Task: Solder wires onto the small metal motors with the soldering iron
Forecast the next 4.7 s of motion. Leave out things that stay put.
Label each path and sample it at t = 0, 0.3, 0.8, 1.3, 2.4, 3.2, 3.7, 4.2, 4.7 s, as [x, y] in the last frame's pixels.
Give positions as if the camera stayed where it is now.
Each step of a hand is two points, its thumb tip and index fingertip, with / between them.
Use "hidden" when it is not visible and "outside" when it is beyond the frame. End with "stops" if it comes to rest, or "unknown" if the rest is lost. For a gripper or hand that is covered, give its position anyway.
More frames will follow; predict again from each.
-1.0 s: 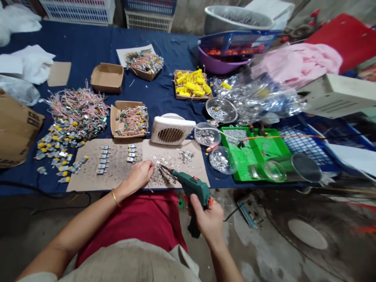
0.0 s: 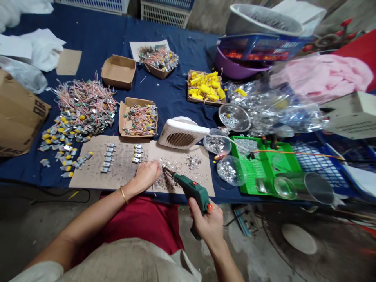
green soldering gun: [196, 193] [193, 192] [198, 199] [208, 208] [210, 208] [219, 215] [221, 225] [217, 222] [214, 221]
thin pink and white wires: [160, 166] [161, 165] [159, 165] [160, 165] [159, 165] [158, 184] [172, 188] stops
left hand: [157, 168]/[156, 168] [157, 167]/[156, 168] [157, 167]/[156, 168] [157, 168]/[156, 169] [158, 167]/[158, 168] [160, 178]/[160, 180] [174, 180]/[174, 181] stops
right hand: [190, 198]/[188, 201] [188, 197]/[187, 199] [190, 203]/[188, 199] [204, 211]/[201, 224] [207, 211]/[202, 217] [215, 218]/[210, 231] [216, 228]/[213, 241] [213, 225]/[207, 227] [209, 224]/[205, 224]

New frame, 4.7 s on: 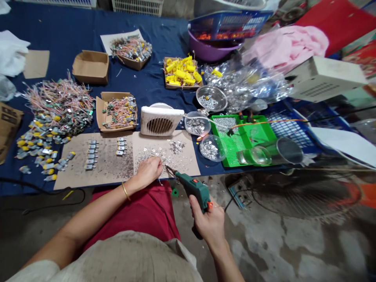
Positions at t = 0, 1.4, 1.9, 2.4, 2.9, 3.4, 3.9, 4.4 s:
green soldering gun: [196, 193] [203, 193] [205, 192] [211, 184] [165, 164] [168, 164] [171, 166] [170, 168]
thin pink and white wires: [161, 172] [160, 171] [160, 171] [135, 162] [121, 155] [124, 157] stops
left hand: [160, 166]/[161, 166] [159, 166]/[161, 167] [158, 166]/[161, 167] [135, 161]/[135, 162] [121, 157]/[121, 158] [125, 158]/[125, 160] stops
right hand: [191, 196]/[189, 197] [197, 195]/[196, 203] [199, 195]/[198, 206] [204, 185]/[202, 196] [161, 167]/[165, 181] [163, 168]/[166, 180] [166, 170]/[169, 182] [165, 172]/[167, 182]

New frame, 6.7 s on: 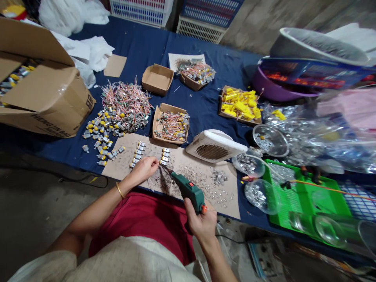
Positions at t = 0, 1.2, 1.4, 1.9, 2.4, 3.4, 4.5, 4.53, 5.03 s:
green soldering gun: [191, 193] [201, 199] [202, 199] [206, 202] [210, 193] [195, 178] [214, 204] [214, 205] [225, 229]
thin pink and white wires: [159, 163] [158, 164] [158, 164] [150, 175] [159, 163] [160, 162] [158, 161] [159, 161] [154, 163]
left hand: [157, 164]/[158, 166] [157, 165]/[158, 167] [156, 165]/[158, 167] [145, 173]/[154, 170] [158, 163]/[159, 164] [158, 160]/[159, 163] [158, 161]/[158, 164] [157, 161]/[158, 164] [139, 165]/[153, 158]
right hand: [187, 197]/[185, 193] [197, 202]/[195, 200] [197, 203]/[195, 200] [201, 205]/[197, 202] [208, 198]/[206, 212] [191, 181]/[197, 195] [212, 208]/[210, 223] [212, 208]/[210, 224] [230, 227]/[213, 230]

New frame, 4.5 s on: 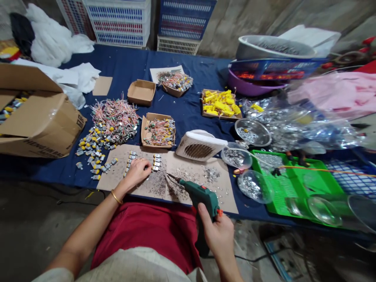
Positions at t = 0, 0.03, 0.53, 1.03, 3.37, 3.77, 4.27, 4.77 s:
green soldering gun: [203, 199] [203, 199] [218, 222] [213, 216] [217, 184] [222, 199] [225, 204] [229, 212]
thin pink and white wires: [150, 167] [151, 167] [145, 169] [148, 171] hidden [162, 179] [171, 186] [176, 176]
left hand: [149, 167]/[150, 170] [149, 167]/[151, 169] [132, 173]/[144, 164] [146, 172]/[144, 172] [95, 117]/[97, 118] [167, 175]/[163, 177] [175, 183]/[171, 189] [176, 175]/[175, 177]
right hand: [200, 202]/[202, 219] [200, 203]/[203, 220] [221, 219]/[208, 226] [216, 214]/[206, 225] [222, 185]/[213, 192] [229, 195]/[214, 202] [231, 202]/[214, 209] [232, 212]/[220, 222]

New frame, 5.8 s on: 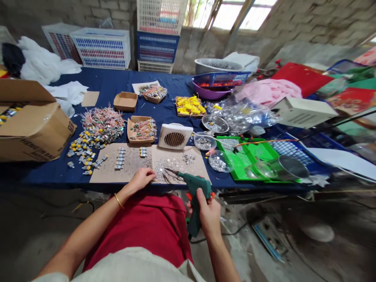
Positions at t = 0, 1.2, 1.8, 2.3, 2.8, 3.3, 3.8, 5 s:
green soldering gun: [197, 190] [219, 190] [215, 186] [212, 186] [210, 185] [215, 183] [216, 184] [183, 173]
thin pink and white wires: [156, 177] [171, 185] [178, 170] [177, 170] [178, 170] [178, 169] [177, 169] [166, 177]
left hand: [156, 175]/[156, 178] [169, 176]/[168, 179] [177, 172]/[177, 174] [176, 171]/[176, 174] [176, 171]/[176, 174] [176, 171]/[176, 174] [176, 171]/[176, 174] [165, 178]/[163, 179]
right hand: [198, 189]/[194, 200] [213, 190]/[213, 205] [211, 189]/[210, 198] [208, 188]/[207, 197] [206, 186]/[207, 196] [211, 185]/[213, 197] [213, 186]/[213, 198] [192, 169]/[182, 167]

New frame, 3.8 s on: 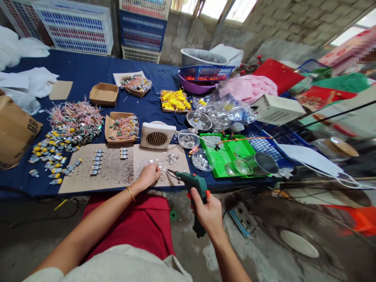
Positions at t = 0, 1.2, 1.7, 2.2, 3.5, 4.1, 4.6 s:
green soldering gun: [196, 186] [163, 176] [178, 182] [171, 186] [158, 181] [179, 184] [179, 184]
thin pink and white wires: [160, 168] [146, 180] [139, 178] [141, 175] stops
left hand: [158, 171]/[159, 173] [145, 181]/[144, 182] [141, 176]/[141, 178] [138, 175]/[139, 179] stops
right hand: [192, 189]/[192, 199] [172, 172]/[163, 168] [182, 180]/[173, 181] [167, 190]/[168, 199] [153, 187]/[154, 186] [175, 187]/[176, 201] [175, 187]/[176, 200]

